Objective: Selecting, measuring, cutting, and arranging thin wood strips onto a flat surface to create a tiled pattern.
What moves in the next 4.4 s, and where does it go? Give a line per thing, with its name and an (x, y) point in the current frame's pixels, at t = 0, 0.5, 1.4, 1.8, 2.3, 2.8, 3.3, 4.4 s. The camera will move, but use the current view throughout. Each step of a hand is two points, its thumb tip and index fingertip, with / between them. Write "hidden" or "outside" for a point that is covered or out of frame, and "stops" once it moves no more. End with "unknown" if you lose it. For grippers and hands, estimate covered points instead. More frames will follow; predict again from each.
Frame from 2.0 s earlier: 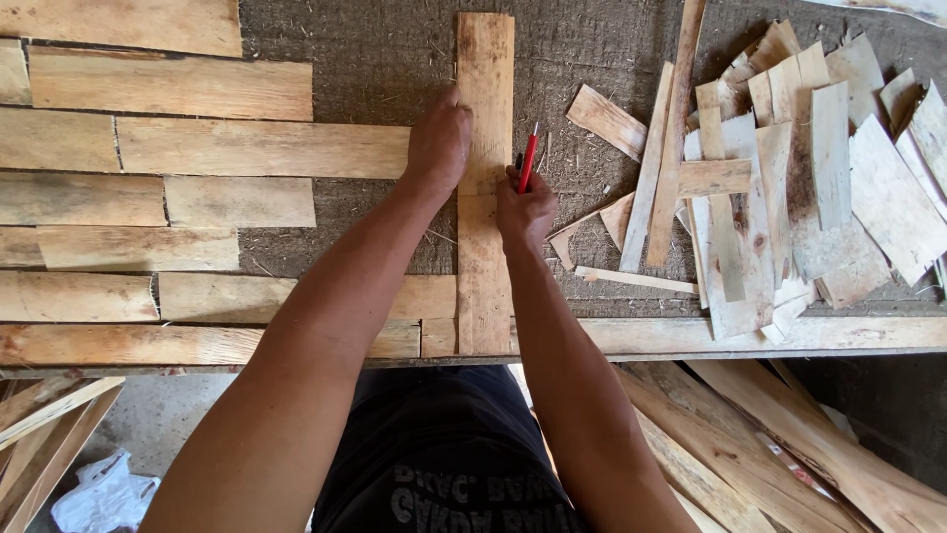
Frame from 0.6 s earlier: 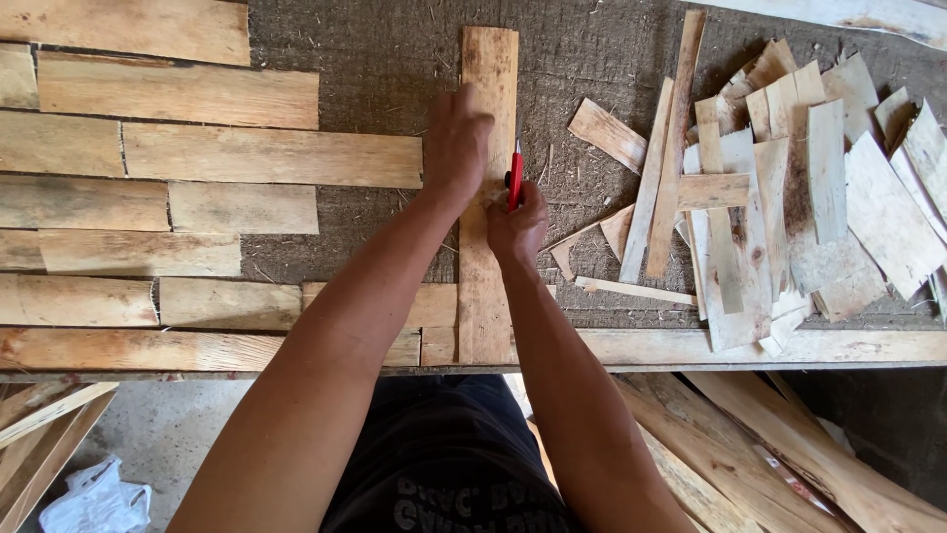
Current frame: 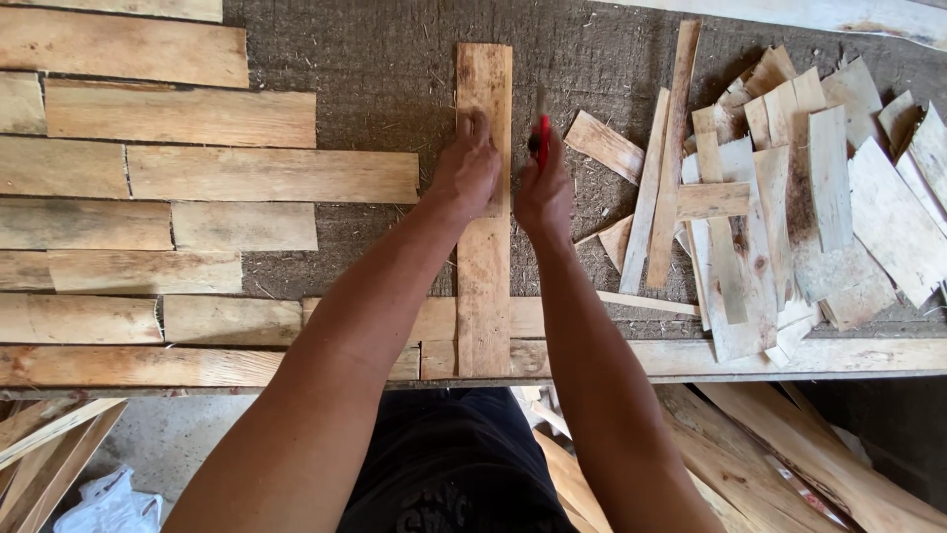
red utility knife: (542, 144) (509, 92) (512, 93) (512, 106) (511, 128) (510, 156) (507, 193) (508, 255)
left hand: (472, 192)/(478, 161) (480, 201)/(486, 128) (484, 191)/(478, 139) (483, 193)/(479, 140) (479, 192)/(477, 134) (479, 194)/(476, 145) (463, 183)/(493, 145) (465, 174)/(473, 152)
right hand: (541, 153)/(546, 129) (504, 116)/(522, 70) (526, 112)/(519, 78) (522, 122)/(518, 90) (525, 146)/(518, 110) (522, 170)/(516, 134) (520, 210)/(515, 176) (519, 279)/(518, 238)

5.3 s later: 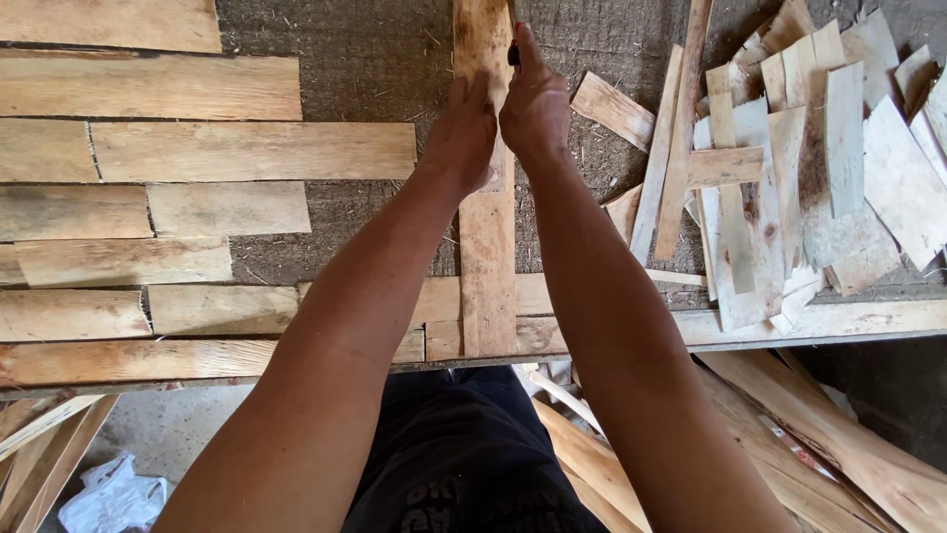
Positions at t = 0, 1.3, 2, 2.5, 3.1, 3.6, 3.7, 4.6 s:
red utility knife: (515, 49) (514, 103) (514, 158) (517, 179) (515, 190) (516, 200) (517, 202) (516, 227)
left hand: (478, 166)/(478, 100) (481, 165)/(479, 107) (476, 172)/(499, 104) (494, 147)/(480, 97) (482, 171)/(482, 92) (487, 171)/(481, 98) (496, 169)/(479, 103) (483, 169)/(484, 93)
right hand: (526, 83)/(530, 27) (527, 124)/(523, 83) (527, 178)/(523, 139) (524, 201)/(522, 164) (524, 213)/(522, 173) (528, 220)/(525, 183) (528, 222)/(525, 185) (525, 248)/(525, 210)

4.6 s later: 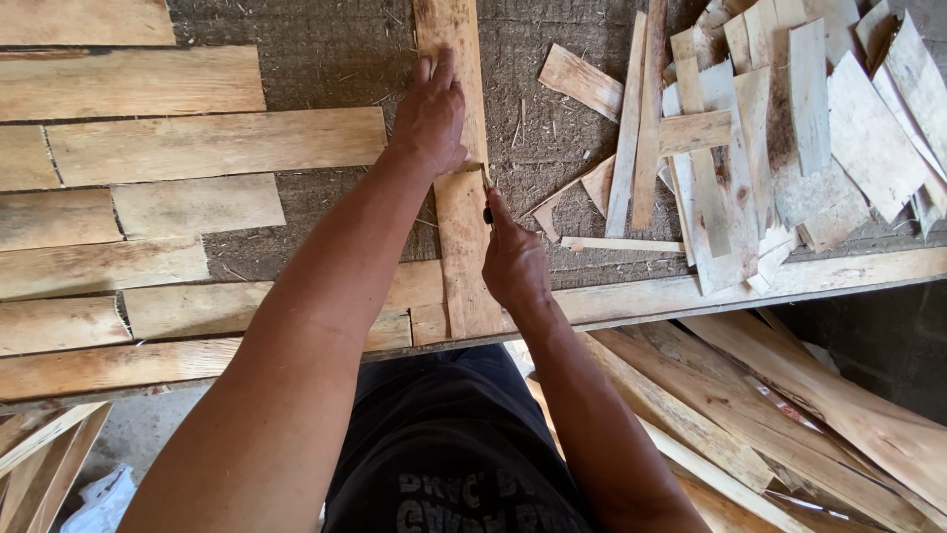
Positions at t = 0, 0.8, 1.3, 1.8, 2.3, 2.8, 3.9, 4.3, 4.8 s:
red utility knife: (488, 207) (503, 89) (477, 4) (480, 21) (489, 139) (496, 203) (600, 214) (590, 227) (590, 227)
short stained wood strip: (450, 76) (451, 71) (450, 69) (452, 70) (453, 67) (458, 71) (459, 67) (465, 58) (462, 54)
left hand: (451, 154)/(446, 76) (458, 148)/(446, 86) (454, 148)/(444, 78) (456, 148)/(449, 86) (435, 132)/(464, 95) (447, 144)/(447, 86) (470, 148)/(458, 73) (439, 195)/(432, 184) (449, 219)/(436, 200)
right hand: (499, 228)/(496, 190) (512, 119)/(508, 74) (491, 48)/outside (496, 48)/(488, 4) (502, 161)/(494, 121) (502, 229)/(499, 189) (579, 221)/(605, 182) (473, 152)/(520, 108) (438, 151)/(499, 91)

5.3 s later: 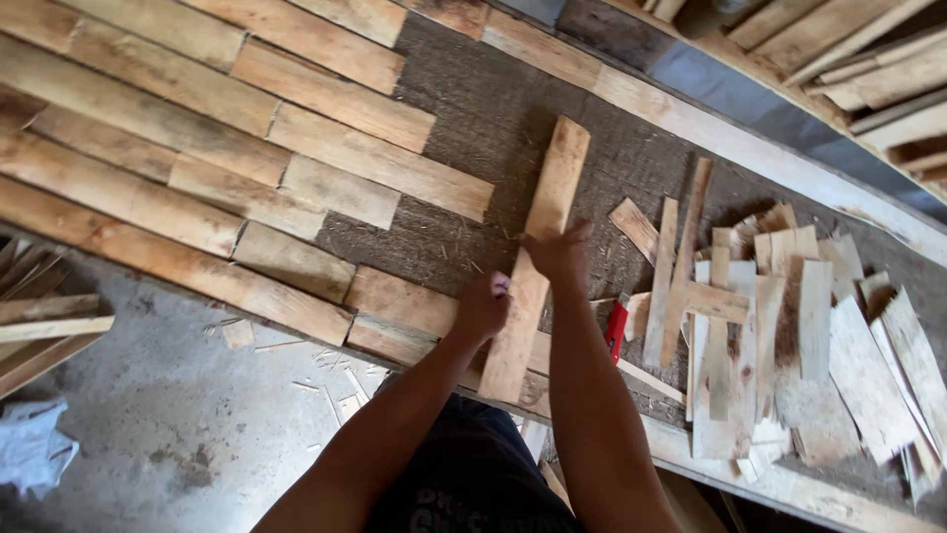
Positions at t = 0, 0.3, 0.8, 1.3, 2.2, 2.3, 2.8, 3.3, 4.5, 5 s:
short stained wood strip: (555, 185) (550, 174) (580, 183) (591, 248) (525, 210) (524, 213) (521, 219) (523, 208) stops
long wide wood strip: (530, 274) (538, 272) (527, 221) (530, 164) (528, 130) (528, 133) stops
left hand: (508, 296)/(508, 286) (524, 300)/(519, 288) (506, 270)/(505, 254) (507, 206)/(507, 195) (510, 214)/(503, 203) (510, 220)/(502, 209) (507, 230)/(498, 220) stops
right hand: (519, 239)/(580, 224) (528, 236)/(585, 217) (563, 254)/(605, 237) (565, 312)/(610, 298) (508, 275)/(553, 254) (503, 279)/(551, 258) (496, 282)/(548, 252) (503, 269)/(547, 240) (505, 269)/(542, 240) (518, 275)/(537, 240)

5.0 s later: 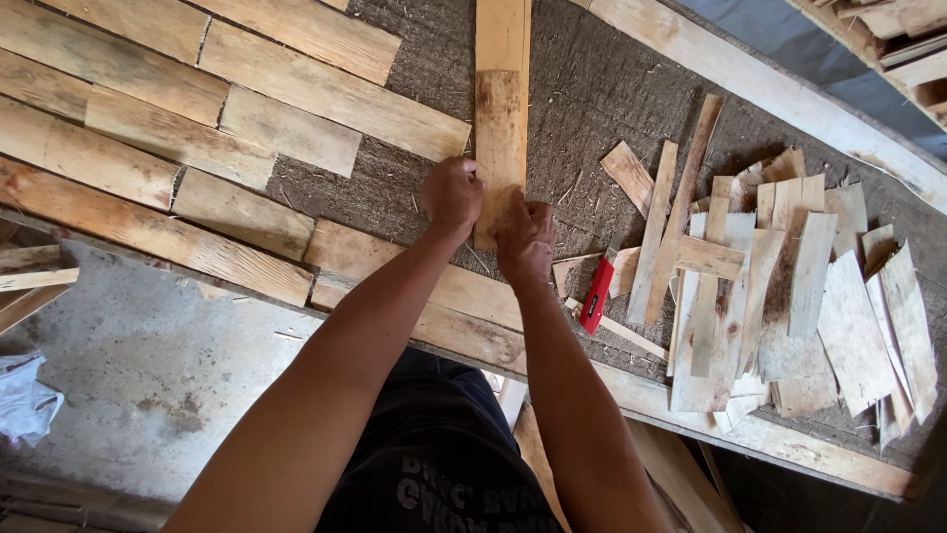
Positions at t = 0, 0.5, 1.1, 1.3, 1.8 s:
left hand: (482, 180)/(475, 165) (484, 181)/(476, 162) (480, 169)/(476, 160) (484, 130)/(470, 93) (474, 103)/(464, 58)

